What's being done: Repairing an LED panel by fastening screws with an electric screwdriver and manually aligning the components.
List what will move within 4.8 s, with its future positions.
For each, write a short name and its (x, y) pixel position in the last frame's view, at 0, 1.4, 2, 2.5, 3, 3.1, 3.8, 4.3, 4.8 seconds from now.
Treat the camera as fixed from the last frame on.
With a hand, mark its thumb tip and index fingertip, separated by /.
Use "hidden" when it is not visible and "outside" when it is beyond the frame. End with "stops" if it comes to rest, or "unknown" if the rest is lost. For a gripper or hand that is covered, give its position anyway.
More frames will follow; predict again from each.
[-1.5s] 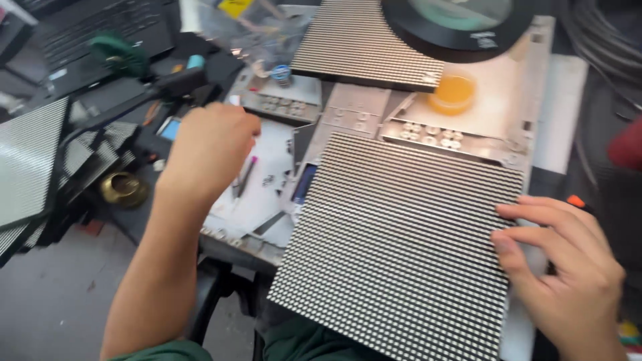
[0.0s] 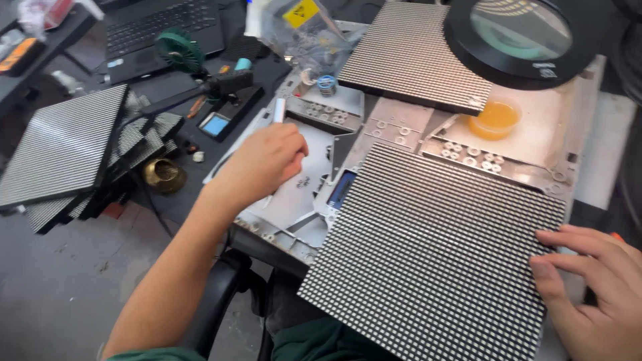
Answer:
left hand: (302, 160)/(303, 158) (556, 232)/(555, 234) (560, 239)/(558, 239) (547, 239)/(571, 238) (549, 240)/(561, 240) (547, 239)/(561, 240) (349, 148)/(351, 144) (294, 181)/(295, 180) (292, 179)/(289, 179)
right hand: (542, 255)/(540, 262) (565, 266)/outside (562, 268)/outside (563, 267)/outside (562, 266)/outside (563, 267)/outside (559, 259)/(613, 232) (551, 247)/(595, 227) (551, 245)/(594, 227)

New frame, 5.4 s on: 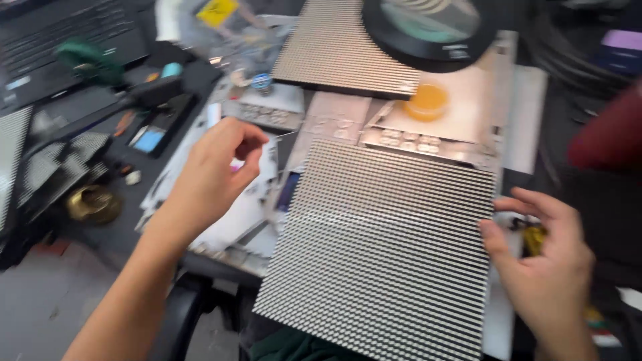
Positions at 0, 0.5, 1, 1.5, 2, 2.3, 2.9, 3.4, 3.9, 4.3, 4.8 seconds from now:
tiny black screw: (265, 143) (510, 208) (524, 229) hidden hidden hidden hidden hidden hidden hidden hidden
left hand: (260, 155)/(266, 145) (470, 215)/(497, 207) (496, 235)/(508, 230) (502, 240)/(519, 243) (502, 240)/(504, 251) (441, 208)/(461, 194) (252, 175)/(251, 169) (245, 179)/(248, 180) (249, 177)/(248, 180) (244, 175)/(242, 175) (250, 180)/(245, 180)
right hand: (491, 224)/(523, 192) (519, 229)/(528, 201) (537, 228)/(524, 219) (534, 231)/(521, 220) (532, 229)/(522, 220) (531, 226)/(520, 217) (519, 225)/(499, 211) (510, 219)/(492, 208) (507, 213)/(495, 207) (502, 214)/(494, 207) (498, 214)/(494, 206)

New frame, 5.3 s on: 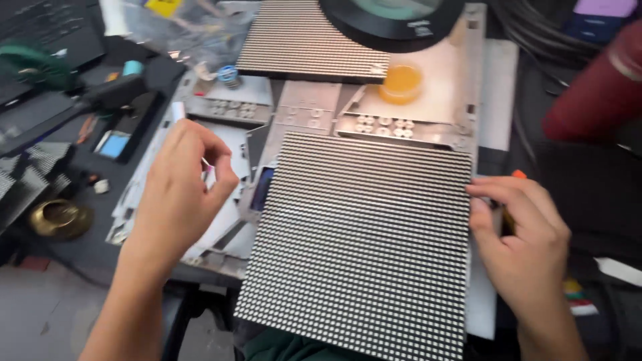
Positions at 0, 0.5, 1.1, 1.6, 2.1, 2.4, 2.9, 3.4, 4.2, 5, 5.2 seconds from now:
tiny black screw: (228, 160) (445, 210) (448, 212) hidden hidden hidden hidden hidden hidden hidden hidden
tiny black screw: hidden hidden hidden hidden hidden hidden (210, 181) (255, 182) (415, 225) hidden hidden
left hand: (222, 163)/(222, 160) (437, 214)/(428, 208) (439, 212)/(432, 212) (402, 203)/(415, 196) (216, 178)/(216, 174) (219, 192)/(217, 190) (207, 185)/(205, 185) (253, 189)/(266, 175) (392, 234)/(406, 228) (444, 240)/(456, 240) (445, 244)/(459, 245)
right hand: (480, 198)/(470, 191) (489, 204)/(481, 193) (493, 205)/(485, 195) (488, 205)/(481, 194) (477, 197)/(470, 191) (475, 193)/(472, 188) (475, 192)/(473, 186) (476, 194)/(469, 191) (483, 201)/(477, 192) (485, 205)/(483, 195) (486, 206)/(485, 196)

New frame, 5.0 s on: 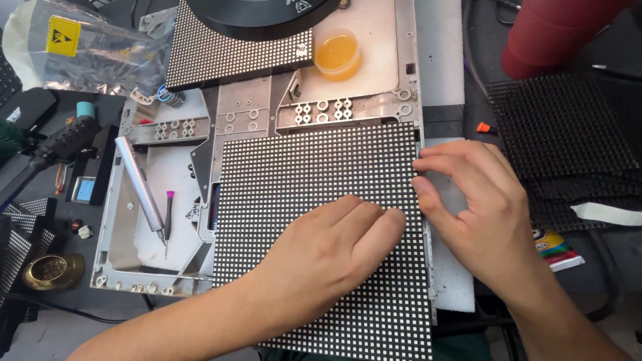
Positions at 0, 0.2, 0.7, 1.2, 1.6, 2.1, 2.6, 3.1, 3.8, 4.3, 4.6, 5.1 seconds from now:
tiny black screw: hidden hidden hidden hidden hidden hidden (170, 201) (163, 200) (434, 217) hidden hidden hidden
left hand: (377, 226)/(387, 224) (380, 230)/(392, 229) (378, 235)/(394, 230) (177, 187)/(179, 172) (181, 215)/(179, 208) (177, 208)/(173, 210) (163, 204)/(170, 206) (163, 207)/(158, 181) (397, 229)/(411, 230) (414, 222)/(429, 231) (412, 224)/(437, 221) (417, 229)/(439, 222)
right hand: (420, 176)/(418, 166) (421, 176)/(419, 165) (419, 177)/(417, 165) (414, 170)/(409, 163) (411, 169)/(409, 160) (412, 165)/(413, 155) (413, 164)/(414, 153) (405, 173)/(400, 165) (427, 175)/(416, 166) (427, 174)/(422, 167) stops

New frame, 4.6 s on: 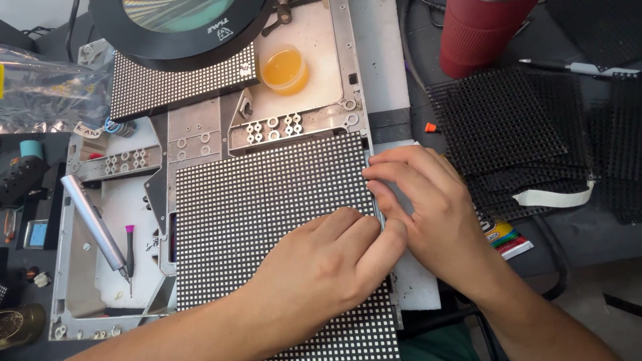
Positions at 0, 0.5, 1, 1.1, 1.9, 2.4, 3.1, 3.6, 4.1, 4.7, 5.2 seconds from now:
tiny black screw: hidden hidden hidden hidden hidden (148, 234) (101, 264) (146, 325) (201, 341) outside outside
left hand: (363, 233)/(385, 227) (365, 239)/(385, 228) (125, 242)/(113, 228) (103, 260)/(94, 246) (106, 266)/(110, 257) (133, 239)/(140, 243) (94, 263)/(84, 268) (143, 310)/(133, 319) (200, 321)/(193, 325) (259, 355)/(255, 360) outside
right hand: (373, 181)/(369, 175) (372, 182)/(366, 174) (385, 173)/(365, 172) (399, 171)/(372, 172) (473, 162)/(455, 167) (491, 191)/(486, 177) (388, 244)/(381, 239) (352, 300)/(352, 287) (354, 357)/(361, 309) outside/(366, 338) outside/(370, 330)

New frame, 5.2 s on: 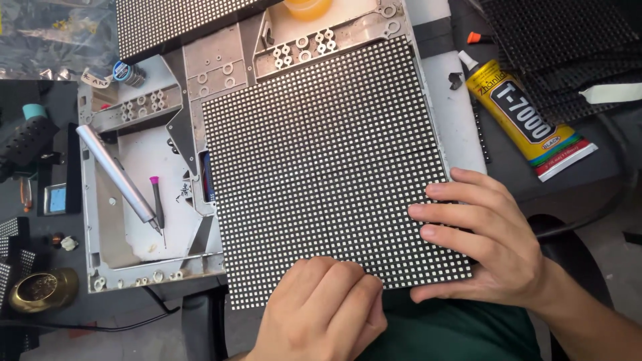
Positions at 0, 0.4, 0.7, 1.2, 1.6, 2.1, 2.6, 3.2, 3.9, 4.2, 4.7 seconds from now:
tiny black screw: hidden hidden hidden hidden hidden (164, 197) (129, 207) (357, 246) (369, 247) hidden hidden
left hand: (375, 284)/(373, 286) (376, 290)/(368, 303) (377, 287)/(367, 307) (330, 307)/(333, 279) (142, 219)/(144, 208) (158, 199)/(155, 203) (133, 215)/(124, 212) (357, 250)/(340, 253) (362, 258)/(351, 257) (363, 258)/(350, 257) (347, 262)/(345, 266)
right hand: (409, 298)/(427, 233) (411, 295)/(423, 235) (410, 295)/(421, 235) (405, 298)/(416, 235) (395, 290)/(404, 228) (403, 278)/(405, 222) (389, 296)/(395, 234) (403, 297)/(407, 238) stops

